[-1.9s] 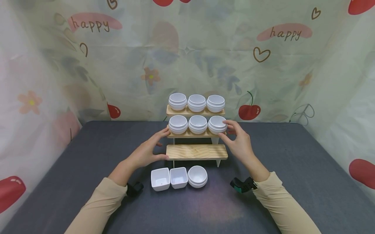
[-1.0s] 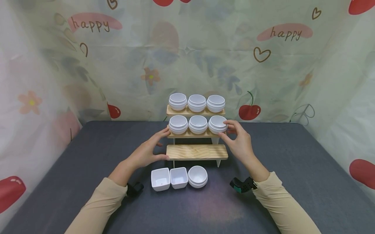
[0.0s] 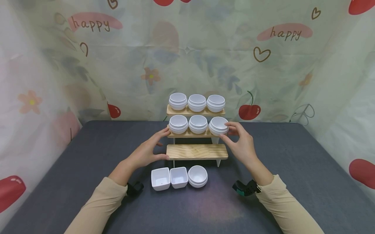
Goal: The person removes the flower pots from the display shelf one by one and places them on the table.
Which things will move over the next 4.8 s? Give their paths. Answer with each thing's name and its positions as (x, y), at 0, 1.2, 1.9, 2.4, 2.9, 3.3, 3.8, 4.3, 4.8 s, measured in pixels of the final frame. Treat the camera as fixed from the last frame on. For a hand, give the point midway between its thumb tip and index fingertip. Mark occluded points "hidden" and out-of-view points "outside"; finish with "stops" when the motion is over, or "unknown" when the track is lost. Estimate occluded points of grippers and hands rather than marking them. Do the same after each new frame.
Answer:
round white flower pot: (219, 126) (219, 132) (219, 136) (220, 138) (220, 140) (221, 142) (221, 145) (222, 149) (221, 151)
right hand: (222, 130) (222, 136) (223, 140) (224, 142) (225, 145) (225, 147) (226, 150) (226, 153) (226, 155)

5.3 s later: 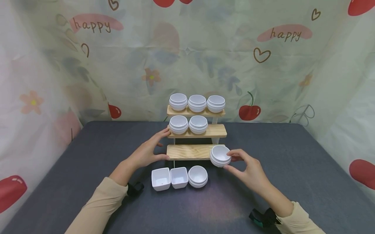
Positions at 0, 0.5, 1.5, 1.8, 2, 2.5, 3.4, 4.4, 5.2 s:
round white flower pot: (220, 155) (220, 160) (220, 167) (220, 169) (219, 170) (219, 173) (218, 176) stops
right hand: (225, 159) (225, 163) (225, 170) (225, 171) (224, 172) (223, 175) (222, 177) stops

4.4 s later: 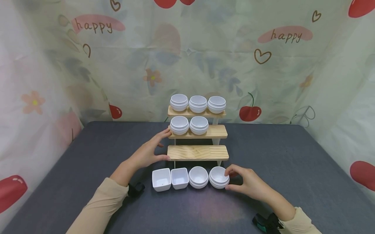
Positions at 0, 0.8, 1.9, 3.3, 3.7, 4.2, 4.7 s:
right hand: (223, 180) (223, 179) (221, 165) (205, 128) stops

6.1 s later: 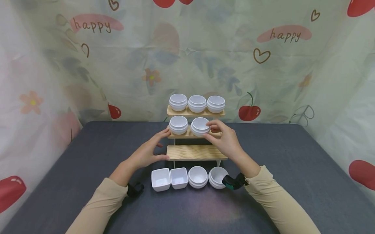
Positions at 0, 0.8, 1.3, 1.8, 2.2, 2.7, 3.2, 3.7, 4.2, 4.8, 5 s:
round white flower pot: (200, 127) (203, 128) (205, 130) (206, 132) (208, 132) (210, 134) (213, 136) (215, 138) (218, 140) (223, 143) (225, 145)
right hand: (205, 130) (207, 132) (209, 133) (211, 135) (213, 136) (215, 139) (218, 141) (220, 143) (223, 145) (228, 148) (230, 150)

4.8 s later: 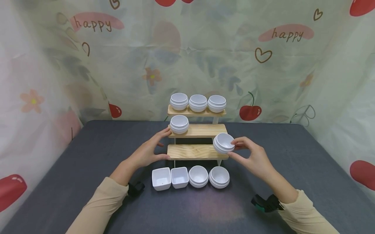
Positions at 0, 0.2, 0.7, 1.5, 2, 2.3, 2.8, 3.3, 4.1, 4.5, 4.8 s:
round white flower pot: (224, 143) (226, 145) (230, 151) (235, 159) (238, 163) (240, 165) (240, 169) (240, 172) (240, 176) stops
right hand: (229, 148) (231, 150) (234, 155) (240, 162) (243, 165) (244, 167) (245, 171) (245, 174) (245, 178) stops

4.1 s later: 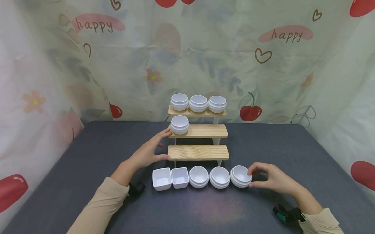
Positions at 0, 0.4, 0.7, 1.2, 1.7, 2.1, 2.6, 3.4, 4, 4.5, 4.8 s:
right hand: (246, 178) (246, 179) (246, 179) (246, 179) (246, 178) (245, 172) (242, 158) (216, 140) (197, 128) (186, 125) (183, 126)

